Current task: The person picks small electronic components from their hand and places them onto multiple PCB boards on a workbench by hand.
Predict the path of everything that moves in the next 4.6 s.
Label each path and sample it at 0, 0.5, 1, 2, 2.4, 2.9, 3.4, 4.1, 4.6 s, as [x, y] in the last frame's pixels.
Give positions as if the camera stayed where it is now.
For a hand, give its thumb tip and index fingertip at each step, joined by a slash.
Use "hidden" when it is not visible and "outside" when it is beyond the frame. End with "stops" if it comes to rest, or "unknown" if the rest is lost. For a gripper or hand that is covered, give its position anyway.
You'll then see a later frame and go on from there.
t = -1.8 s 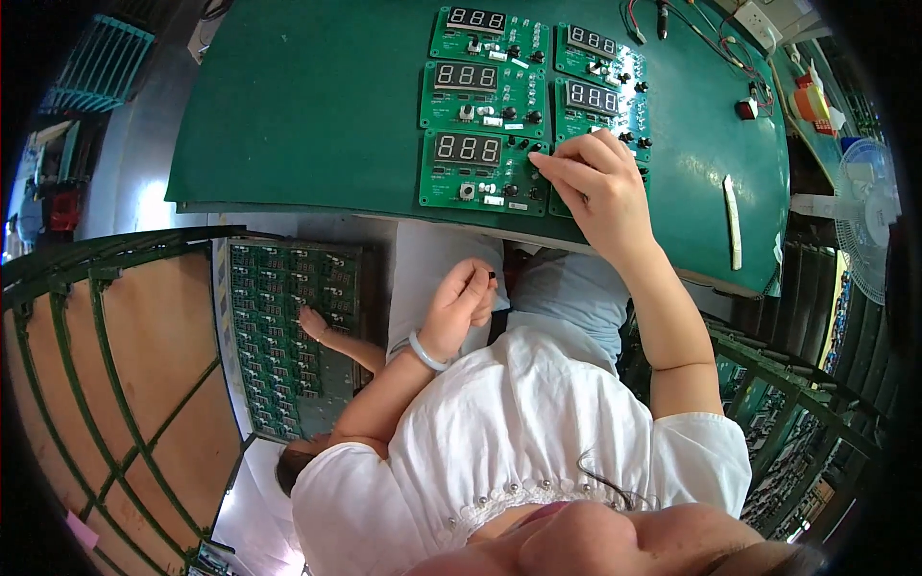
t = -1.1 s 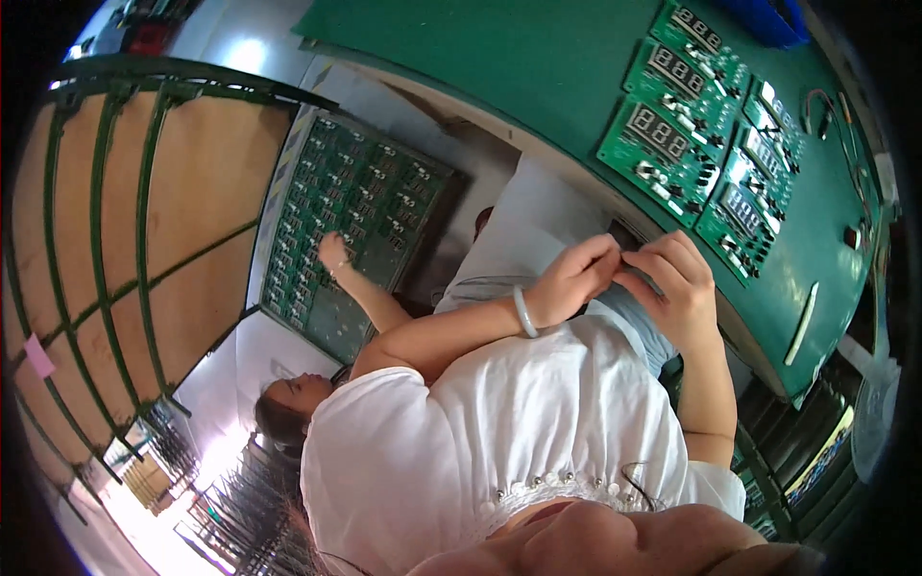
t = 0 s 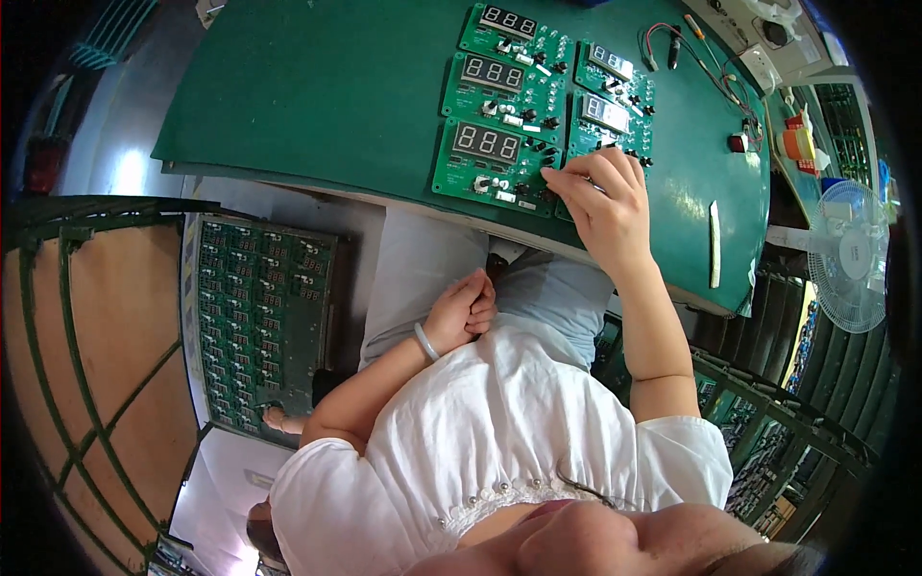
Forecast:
bunch of small black button caps: hidden [450, 283] [461, 295] [469, 297] [470, 296] [470, 295] [487, 307] hidden hidden
left hand: [478, 271]/[483, 295] [437, 249]/[473, 243] [451, 258]/[493, 235] [453, 262]/[494, 230] unknown
right hand: [565, 195]/[556, 179] [538, 266]/[536, 242] [498, 299]/[498, 289] [502, 298]/[507, 286] [511, 287]/[512, 278] [502, 300]/[501, 290] [510, 306]/[509, 296] [478, 277]/[477, 269] [445, 261]/[445, 256]

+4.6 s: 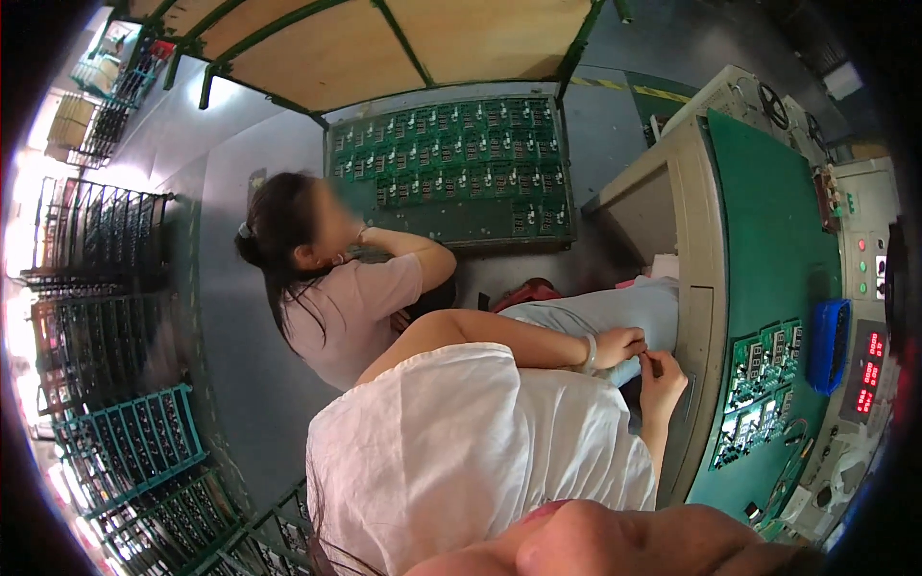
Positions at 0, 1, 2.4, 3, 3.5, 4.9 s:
left hand: [643, 351]/[636, 351] [638, 366]/[631, 364] [643, 357]/[635, 365] [643, 360]/[633, 365] [642, 359]/[633, 365] [626, 343]/[614, 357]
right hand: [646, 356]/[651, 355] [644, 374]/[650, 375] [646, 363]/[650, 358] [647, 364]/[650, 360] [642, 374]/[646, 366] [738, 393]/[745, 392]

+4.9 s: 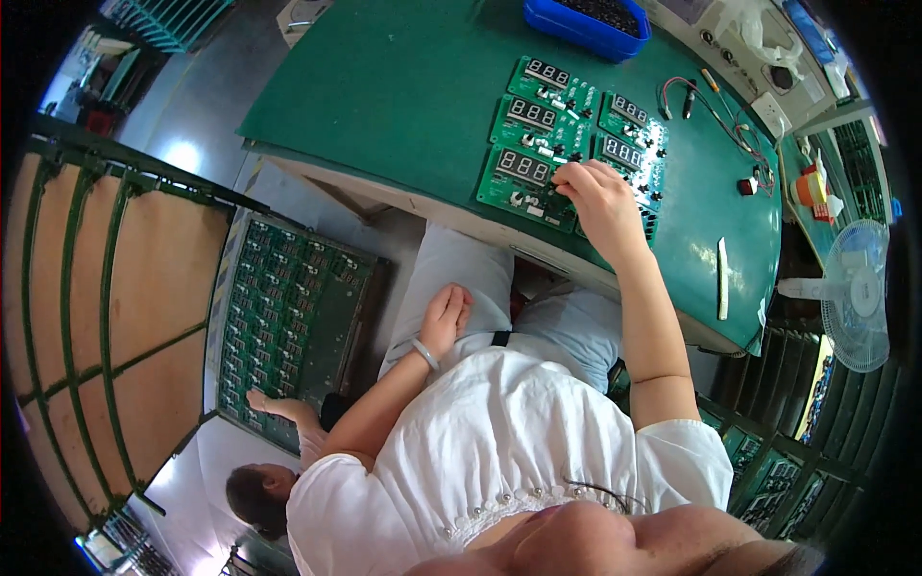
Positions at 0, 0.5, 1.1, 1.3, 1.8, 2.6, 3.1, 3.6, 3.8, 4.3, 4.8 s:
left hand: [458, 289]/[468, 304] [477, 283]/[484, 294] [479, 268]/[491, 285] [478, 268]/[491, 286] [478, 270]/[490, 286] [460, 291]/[469, 300] [450, 287]/[458, 304] [452, 287]/[461, 302] [452, 287]/[461, 303] [471, 280]/[481, 294] [479, 269]/[492, 285]
right hand: [565, 189]/[565, 182] [578, 186]/[571, 176] [589, 174]/[581, 161] [582, 190]/[574, 173] [585, 189]/[576, 175] [556, 224]/[571, 181] [560, 232]/[577, 190] [560, 210]/[568, 175] [565, 209]/[573, 178] [581, 189]/[573, 166] [583, 179]/[581, 152]

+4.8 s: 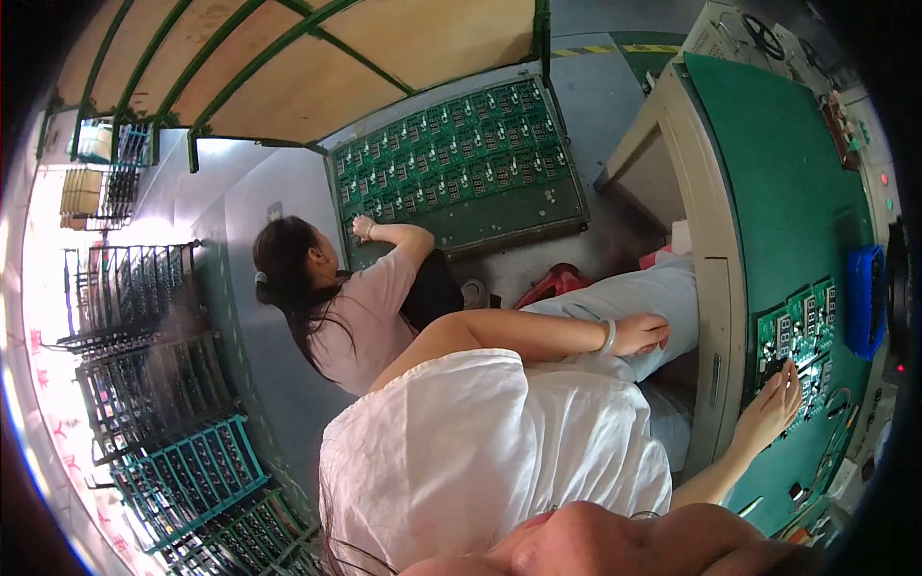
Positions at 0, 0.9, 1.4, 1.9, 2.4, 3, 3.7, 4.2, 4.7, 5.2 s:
bunch of small black button caps: hidden hidden hidden [647, 364] [637, 365] [637, 361] [679, 347] [693, 372] [640, 357] [689, 392]
left hand: [672, 332]/[660, 349] [669, 331]/[659, 347] [653, 345]/[647, 349] [668, 355]/[653, 368] [652, 361]/[645, 369] [652, 358]/[645, 365] [700, 326]/[715, 344] [716, 343]/[732, 367] [657, 347]/[657, 359] [702, 383]/[714, 395]
right hand: [780, 376]/[792, 361] [757, 361]/[793, 356] [722, 392]/[760, 382] [663, 413]/[678, 402] [739, 429]/[766, 446] [744, 421]/[771, 435] [695, 423]/[721, 416] [685, 406]/[709, 402] [721, 445]/[732, 448] [677, 428]/[693, 429]

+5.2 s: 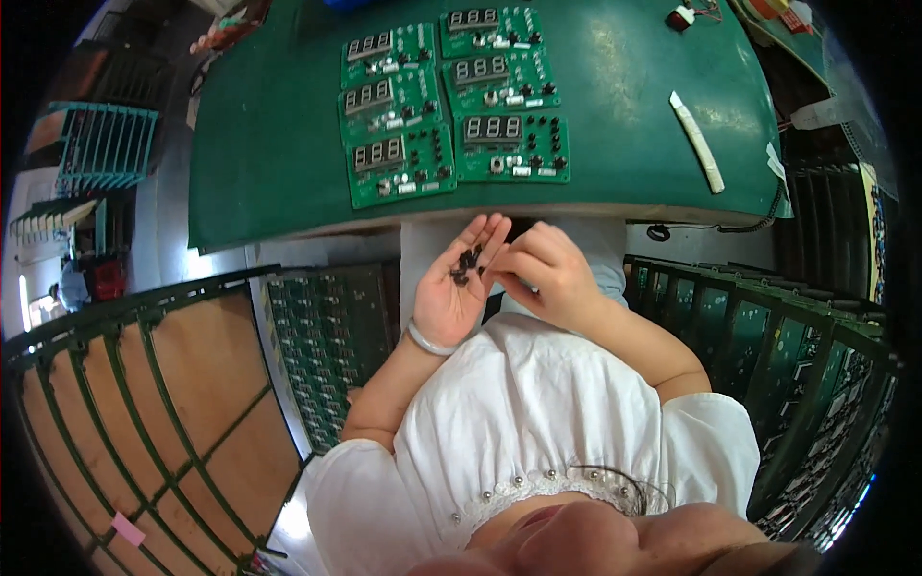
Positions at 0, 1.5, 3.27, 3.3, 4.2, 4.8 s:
left hand: [458, 247]/[483, 219] [462, 258]/[489, 227] [457, 252]/[480, 226] [458, 251]/[481, 225] [458, 258]/[477, 232] [491, 266]/[502, 251]
right hand: [507, 282]/[502, 271] [501, 268]/[494, 256] [490, 272]/[483, 262] [490, 272]/[484, 262] [497, 264]/[487, 250] [490, 270]/[488, 268]

